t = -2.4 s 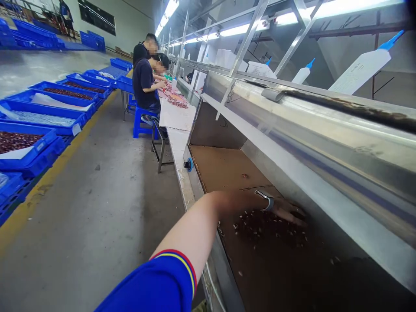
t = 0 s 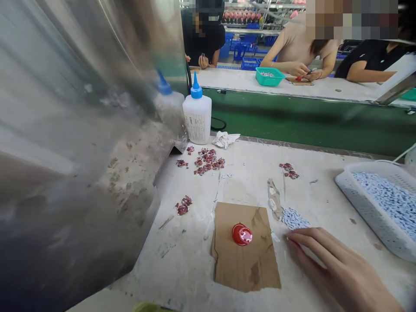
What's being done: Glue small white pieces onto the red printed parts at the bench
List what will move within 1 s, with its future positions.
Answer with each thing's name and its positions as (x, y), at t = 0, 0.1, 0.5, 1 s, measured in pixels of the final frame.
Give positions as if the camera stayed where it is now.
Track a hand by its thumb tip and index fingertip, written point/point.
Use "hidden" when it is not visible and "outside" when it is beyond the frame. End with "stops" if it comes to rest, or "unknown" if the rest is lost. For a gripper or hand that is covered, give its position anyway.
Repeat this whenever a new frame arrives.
small white piece: hidden hidden (277, 238) (252, 237)
right hand: (296, 248)/(286, 241) (305, 259)/(287, 245) (287, 248)/(284, 245) (266, 243)/(255, 241)

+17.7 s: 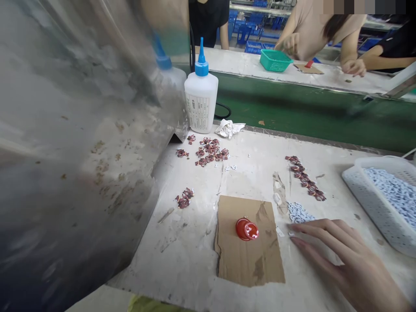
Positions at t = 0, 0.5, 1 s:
small white piece: hidden (289, 227) (268, 232)
right hand: (301, 243)/(292, 232) (303, 242)/(292, 232) (279, 242)/(274, 239)

